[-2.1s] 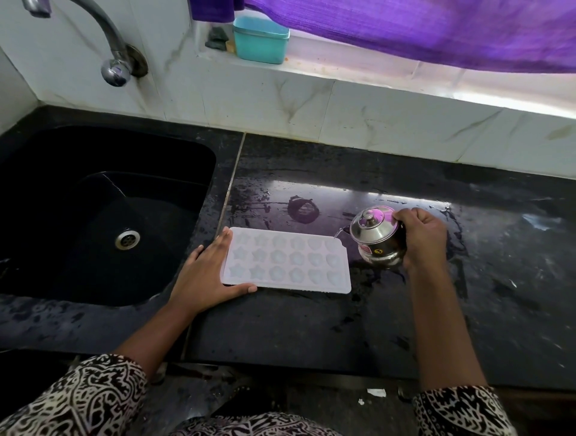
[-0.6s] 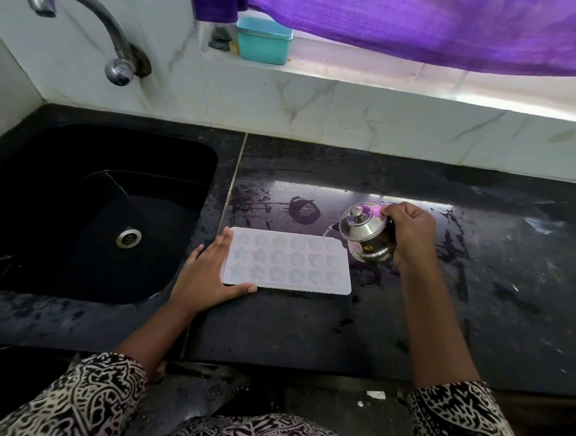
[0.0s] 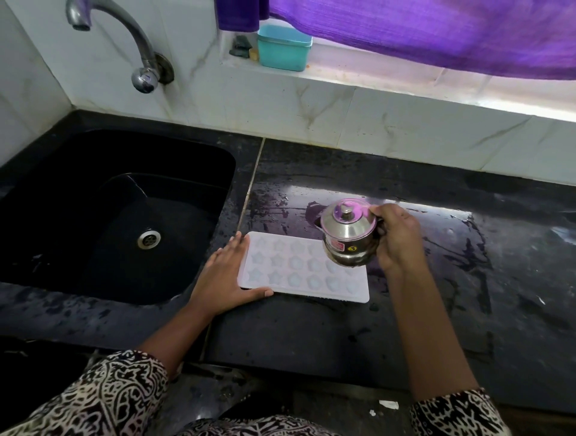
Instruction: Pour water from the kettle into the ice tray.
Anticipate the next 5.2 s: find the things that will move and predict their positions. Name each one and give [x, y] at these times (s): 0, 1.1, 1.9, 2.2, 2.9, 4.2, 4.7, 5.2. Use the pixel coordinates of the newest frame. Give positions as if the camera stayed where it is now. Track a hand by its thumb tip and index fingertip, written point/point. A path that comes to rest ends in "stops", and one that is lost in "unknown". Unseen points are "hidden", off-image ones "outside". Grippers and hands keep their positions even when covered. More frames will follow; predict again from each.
small steel kettle with lid: [349, 231] [290, 240] [292, 242] [293, 242] [291, 242] [317, 245] stops
right hand: [368, 209]/[375, 213] [300, 215]/[310, 224] [306, 218]/[313, 227] [308, 218]/[312, 227] [305, 217]/[309, 227] [332, 220]/[338, 232] [335, 220]/[341, 232] [340, 220]/[344, 233]

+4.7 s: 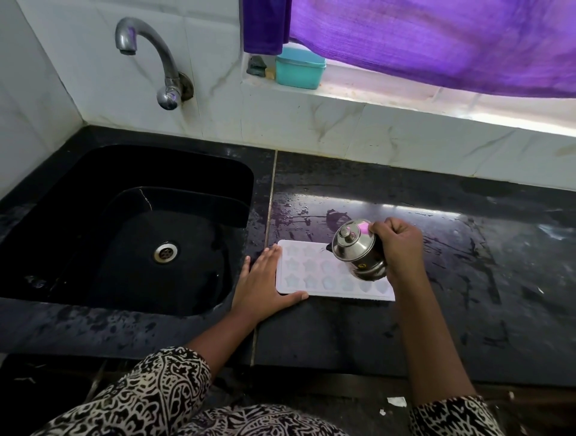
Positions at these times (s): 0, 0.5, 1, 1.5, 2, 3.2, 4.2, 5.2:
small steel kettle with lid: [359, 249] [361, 249] [371, 252] [375, 254] [377, 254] [378, 255] [395, 258] [396, 261]
right hand: [372, 226]/[380, 236] [376, 226]/[383, 237] [387, 231]/[396, 239] [388, 232]/[398, 247] [390, 233]/[398, 247] [391, 231]/[401, 248] [412, 237]/[424, 249] [406, 238]/[421, 252]

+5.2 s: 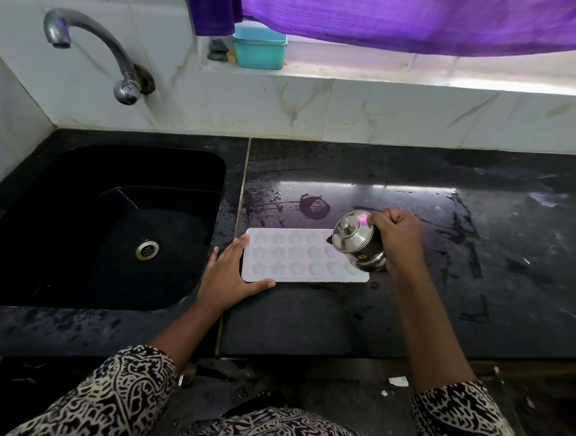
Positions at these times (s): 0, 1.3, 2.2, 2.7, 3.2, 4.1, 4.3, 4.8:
small steel kettle with lid: [359, 240] [359, 231] [378, 236] [380, 233] [384, 232] [383, 231] [386, 232] [394, 239]
right hand: [369, 215]/[382, 229] [369, 204]/[381, 216] [388, 213]/[402, 229] [390, 209]/[406, 223] [394, 207]/[415, 221] [398, 206]/[408, 215] [403, 209]/[412, 215] [407, 216]/[424, 229]

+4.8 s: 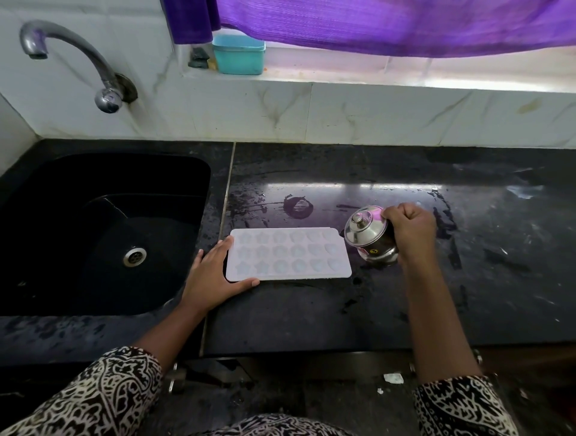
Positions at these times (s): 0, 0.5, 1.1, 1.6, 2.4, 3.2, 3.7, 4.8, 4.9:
small steel kettle with lid: [371, 234] [373, 232] [374, 230] [377, 234] [375, 232] [371, 226] [307, 231] [273, 238] [273, 238]
right hand: [383, 210]/[398, 222] [382, 209]/[398, 220] [385, 207]/[397, 219] [390, 210]/[404, 223] [386, 210]/[400, 222] [391, 205]/[399, 209] [316, 206]/[327, 213] [276, 213]/[287, 220] [275, 212]/[284, 220]

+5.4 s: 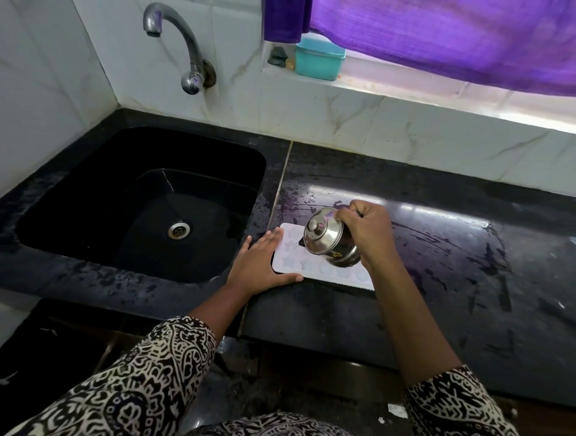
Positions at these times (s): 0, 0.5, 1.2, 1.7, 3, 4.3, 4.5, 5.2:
small steel kettle with lid: [331, 236] [331, 236] [341, 242] [350, 246] [351, 244] [360, 244] [365, 248] [370, 254]
right hand: [338, 212]/[345, 221] [338, 211]/[349, 222] [353, 218]/[366, 230] [357, 222]/[370, 237] [360, 219]/[376, 232] [375, 221]/[385, 228] [380, 225]/[390, 234] [383, 231]/[393, 239]

